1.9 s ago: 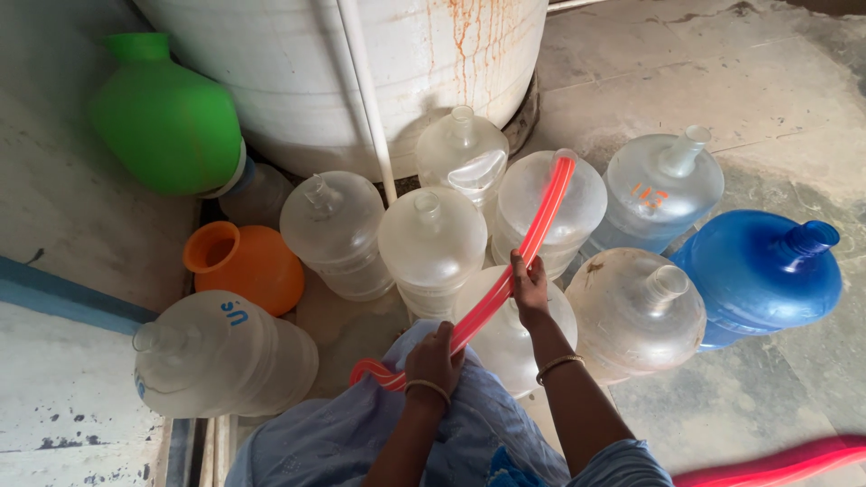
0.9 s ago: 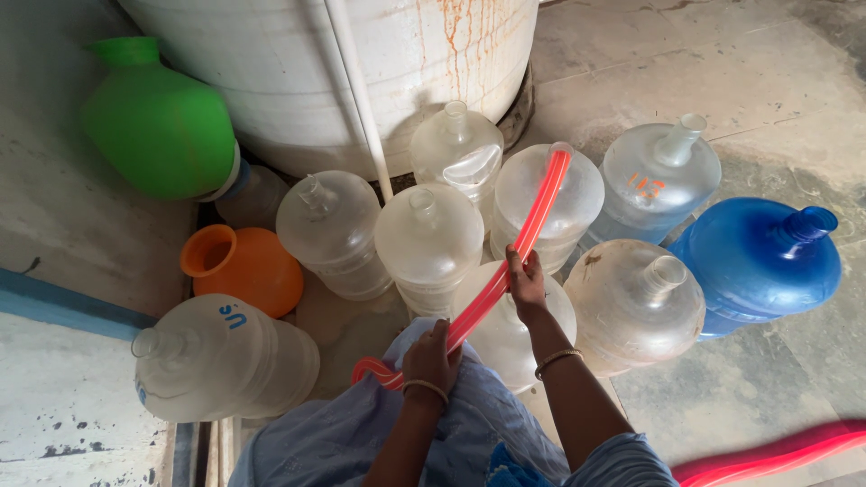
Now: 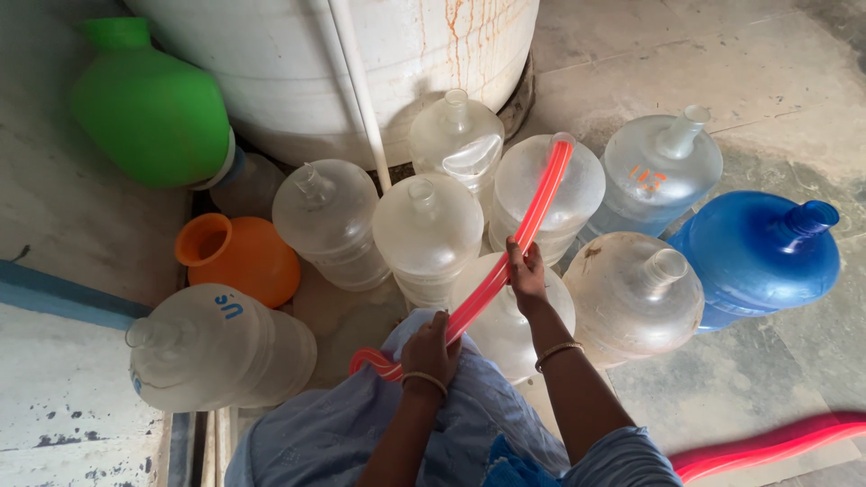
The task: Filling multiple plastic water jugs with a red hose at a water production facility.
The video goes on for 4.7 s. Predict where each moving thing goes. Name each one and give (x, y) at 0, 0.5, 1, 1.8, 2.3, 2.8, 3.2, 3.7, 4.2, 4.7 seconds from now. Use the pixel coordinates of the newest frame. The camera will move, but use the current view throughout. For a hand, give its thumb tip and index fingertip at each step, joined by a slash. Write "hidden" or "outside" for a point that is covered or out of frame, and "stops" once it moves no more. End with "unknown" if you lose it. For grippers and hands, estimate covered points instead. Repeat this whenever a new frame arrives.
red hose: (482, 295) (480, 296) (459, 289) (465, 293) (465, 289) (466, 289) stops
left hand: (458, 335)/(445, 321) (458, 337)/(446, 322) (433, 337)/(422, 316) (441, 331)/(428, 318) (441, 331)/(428, 316) (442, 330)/(429, 314) (441, 330)/(429, 316) (447, 327)/(433, 311) stops

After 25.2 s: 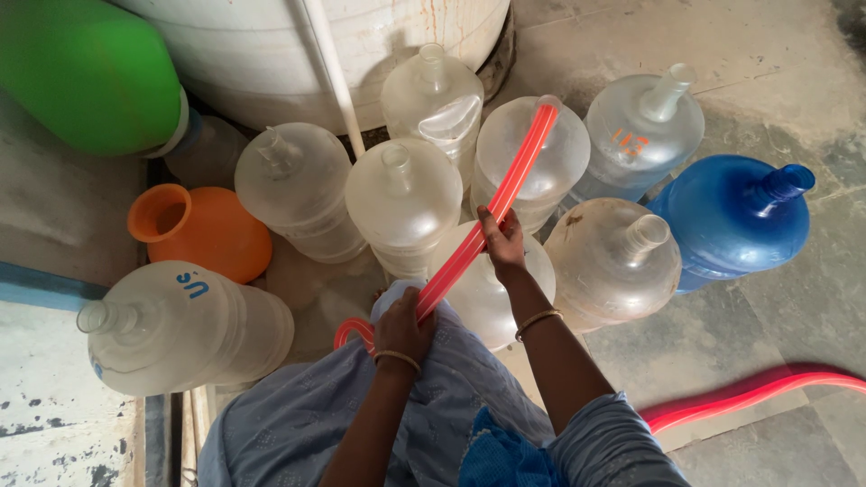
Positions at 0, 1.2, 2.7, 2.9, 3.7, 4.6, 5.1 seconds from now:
red hose: (455, 265) (453, 266) (449, 268) (448, 269) (467, 248) stops

